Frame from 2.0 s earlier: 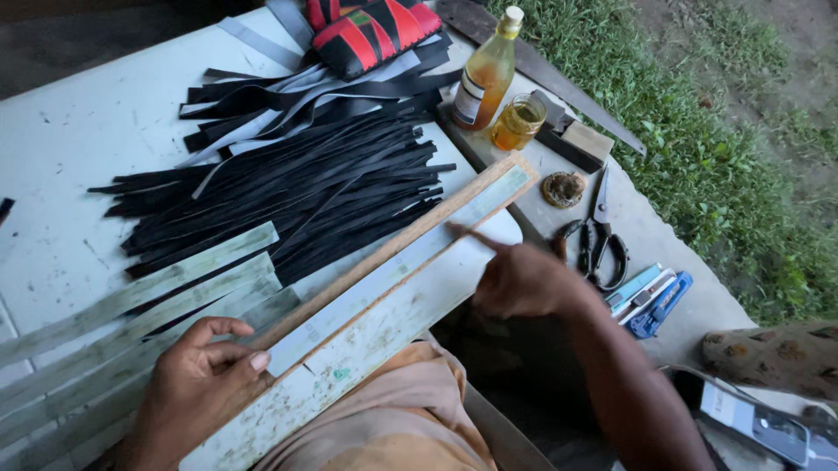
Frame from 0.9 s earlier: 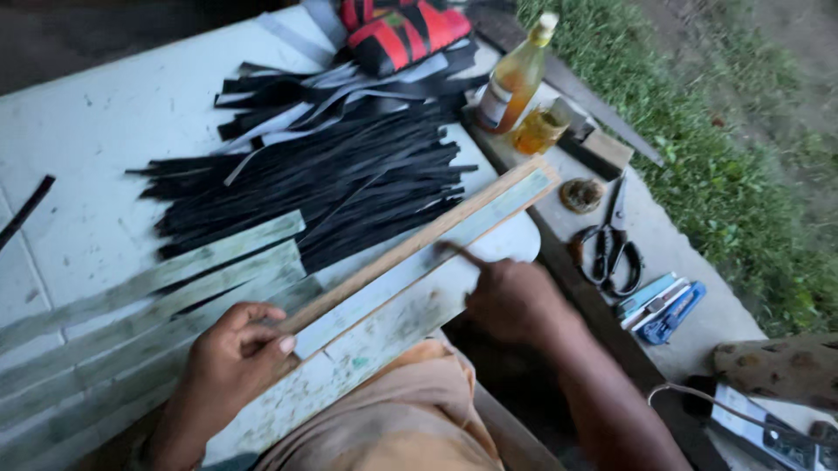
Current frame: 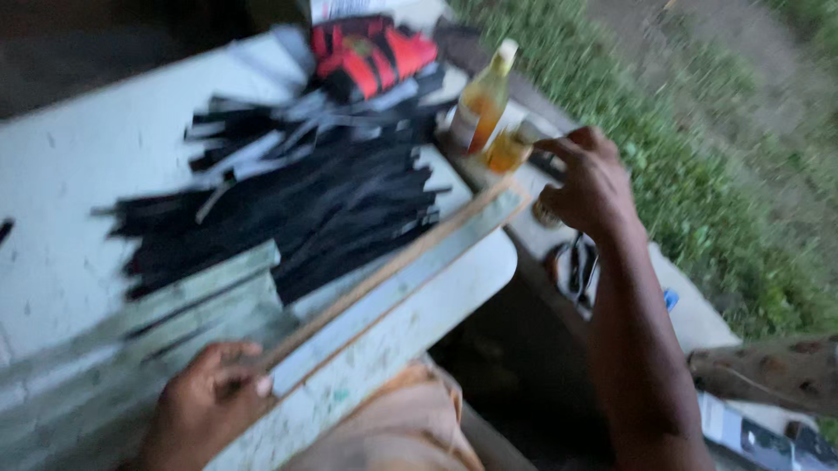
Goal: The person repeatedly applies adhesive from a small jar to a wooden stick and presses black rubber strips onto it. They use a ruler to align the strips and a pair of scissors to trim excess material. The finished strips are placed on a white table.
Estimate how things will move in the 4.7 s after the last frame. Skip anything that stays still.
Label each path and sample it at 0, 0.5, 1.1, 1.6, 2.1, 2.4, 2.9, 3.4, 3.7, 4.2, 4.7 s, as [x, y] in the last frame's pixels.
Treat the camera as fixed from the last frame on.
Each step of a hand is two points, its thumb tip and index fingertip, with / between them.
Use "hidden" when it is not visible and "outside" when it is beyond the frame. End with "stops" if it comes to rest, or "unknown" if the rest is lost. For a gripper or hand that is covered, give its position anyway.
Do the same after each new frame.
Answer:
pale green strip: [397, 288] [398, 305] [395, 295] [394, 309] [385, 317] [385, 317] [384, 307] [391, 310] [391, 310] [375, 289] [382, 312]
left hand: [264, 384]/[257, 355] [277, 376]/[261, 358] [261, 387]/[246, 357] [254, 398]/[235, 366] [221, 405]/[209, 386] [229, 414]/[216, 391] [240, 418]/[221, 393] [213, 404]/[211, 390] [222, 419]/[212, 398] [270, 427]/[244, 397] [285, 410]/[260, 383]
right hand: [549, 199]/[537, 153] [549, 172]/[519, 149] [487, 349]/[452, 262] [389, 420]/[338, 329] [324, 470]/[266, 393] [347, 447]/[334, 402] [406, 368]/[409, 346] [340, 429]/[285, 384] [336, 434]/[282, 385] [397, 375]/[371, 322] [529, 183]/[528, 154]

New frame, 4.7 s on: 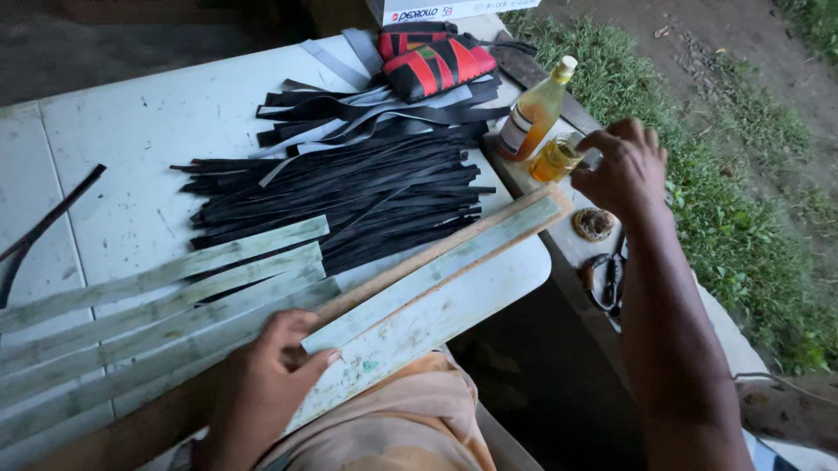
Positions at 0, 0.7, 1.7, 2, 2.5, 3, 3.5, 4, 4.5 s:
left hand: [335, 351]/[315, 325] [300, 351]/[286, 321] [283, 345]/[278, 328] [290, 349]/[287, 337] [290, 351]/[286, 332] [297, 351]/[286, 328] [293, 348]/[287, 340] [300, 342]/[272, 313] [294, 339]/[272, 311]
right hand: [580, 177]/[581, 148] [565, 194]/[569, 151] [359, 425]/[315, 347] [383, 388]/[347, 327] [417, 358]/[391, 313] [471, 303]/[476, 278] [554, 212]/[564, 187] [561, 171]/[565, 149] [558, 258]/[547, 191]

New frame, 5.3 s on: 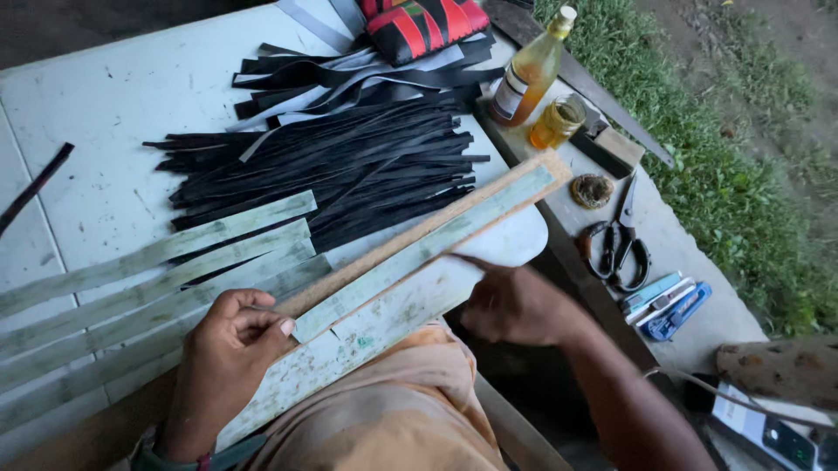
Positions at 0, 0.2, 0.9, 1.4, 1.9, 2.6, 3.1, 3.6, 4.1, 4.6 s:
pale green strip: [422, 251] [421, 248] [422, 255] [352, 245] [190, 205] [214, 191] stops
small glass jar of amber glue: [555, 124] [555, 124] [555, 124] [555, 124] [555, 124] [555, 124] [555, 124] [576, 116] [519, 276] [453, 238]
round crusty jar lid: [591, 190] [591, 190] [591, 190] [591, 190] [591, 190] [578, 185] [623, 150] [595, 107] [535, 262] [476, 221]
long wooden slat: [291, 309] [291, 309] [291, 309] [291, 309] [291, 309] [291, 309] [291, 309] [405, 246] [310, 320] [310, 320]
left hand: [288, 323]/[268, 300] [287, 326]/[266, 305] [278, 335]/[263, 326] [186, 238]/[174, 212] [3, 227]/[3, 217] [76, 192]/[70, 175] [320, 184]/[312, 148] [436, 229]/[431, 195] [520, 329]/[517, 259] [473, 293]/[463, 247]
right hand: [469, 299]/[456, 232] [499, 270]/[490, 216] [562, 217]/[565, 206] [398, 243]/[354, 161] [368, 179]/[336, 126] [559, 185]/[593, 125] [610, 162]/[624, 135] [583, 127]/[600, 86] [543, 311]/[538, 230] [484, 244]/[467, 212]

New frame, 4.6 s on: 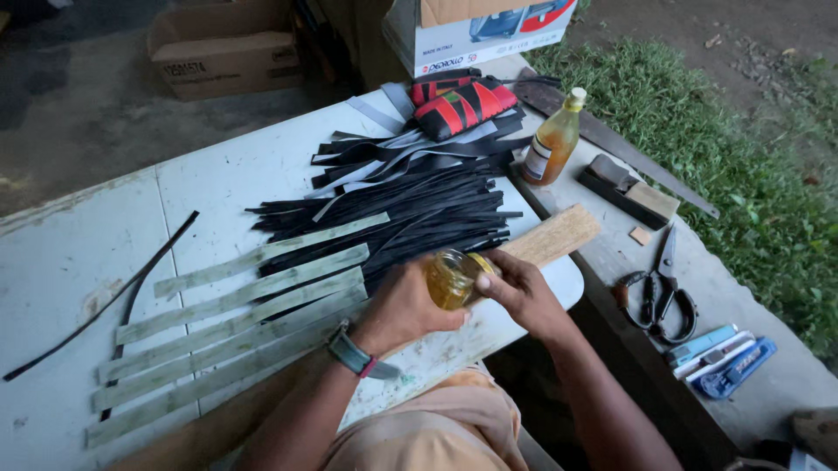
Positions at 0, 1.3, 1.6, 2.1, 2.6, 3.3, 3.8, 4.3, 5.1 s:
small glass jar of amber glue: [452, 279] [438, 338] [451, 330] [434, 312] [474, 237] [553, 221] [572, 186] [567, 192] [567, 192]
round crusty jar lid: [486, 268] [467, 344] [460, 308] [457, 307] [488, 216] [578, 209] [580, 174] stops
long wooden slat: [327, 370] [327, 370] [327, 370] [327, 370] [327, 370] [327, 370] [385, 321] [326, 368] [326, 368]
left hand: [468, 327]/[463, 287] [426, 369]/[446, 318] [459, 360]/[496, 296] [432, 340]/[445, 300] [502, 259]/[483, 217] [554, 252]/[528, 188] [440, 310]/[433, 332] [434, 213]/[419, 178] [411, 221]/[423, 176]
right hand: [479, 283]/[470, 258] [455, 381]/[475, 340] [479, 342]/[492, 311] [481, 332]/[469, 309] [492, 251]/[514, 204] [555, 231]/[605, 173] [549, 199]/[600, 148] [471, 249]/[462, 207] [429, 262]/[422, 189]

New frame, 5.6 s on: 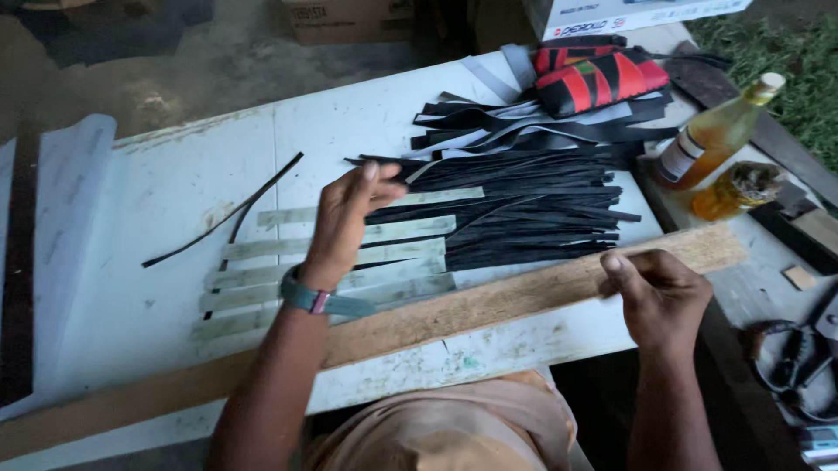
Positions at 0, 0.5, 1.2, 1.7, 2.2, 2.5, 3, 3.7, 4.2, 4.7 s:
pale green strip: [340, 300] [340, 300] [340, 300] [328, 301] [413, 219] [398, 229] [464, 311] [472, 308] [454, 302] [459, 299]
long wooden slat: [399, 327] [399, 327] [390, 344] stops
left hand: [374, 173]/[400, 174] [429, 213]/[425, 198] [390, 359]/[382, 311] [331, 285]/[337, 265] [418, 225]/[419, 219] [309, 189]/[307, 180] [317, 319]/[320, 306] [338, 313]/[337, 303] [594, 279]/[606, 257] [601, 267]/[611, 252]
right hand: [606, 262]/[607, 270] [578, 259]/[580, 260] [484, 288]/[465, 273] [458, 273]/[431, 281] [409, 291]/[440, 167] [484, 294]/[471, 239] [616, 305]/[603, 287] [648, 272]/[636, 254] [671, 253]/[663, 228] [633, 264]/[624, 221]

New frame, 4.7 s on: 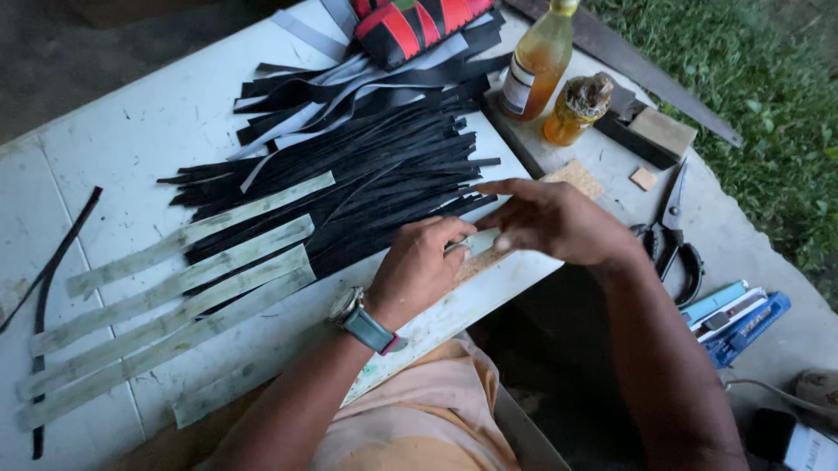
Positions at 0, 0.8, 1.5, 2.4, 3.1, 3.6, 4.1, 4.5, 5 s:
pale green strip: [327, 327] [299, 354] [395, 318] [353, 254] [380, 303] [392, 304] stops
left hand: [467, 246]/[473, 227] [452, 256]/[446, 255] [421, 236]/[424, 215] [274, 226]/[269, 187] [235, 370]/[236, 360] [199, 398]/[194, 382] [393, 348]/[386, 397] [428, 369]/[431, 412] [438, 351]/[433, 402]
right hand: [496, 235]/[479, 190] [470, 265]/[458, 211] [640, 215]/[624, 200] [441, 325]/[430, 219] [516, 245]/[493, 187] [583, 211]/[566, 192] [490, 355]/[470, 285] [446, 336]/[421, 296] [477, 322]/[471, 241]

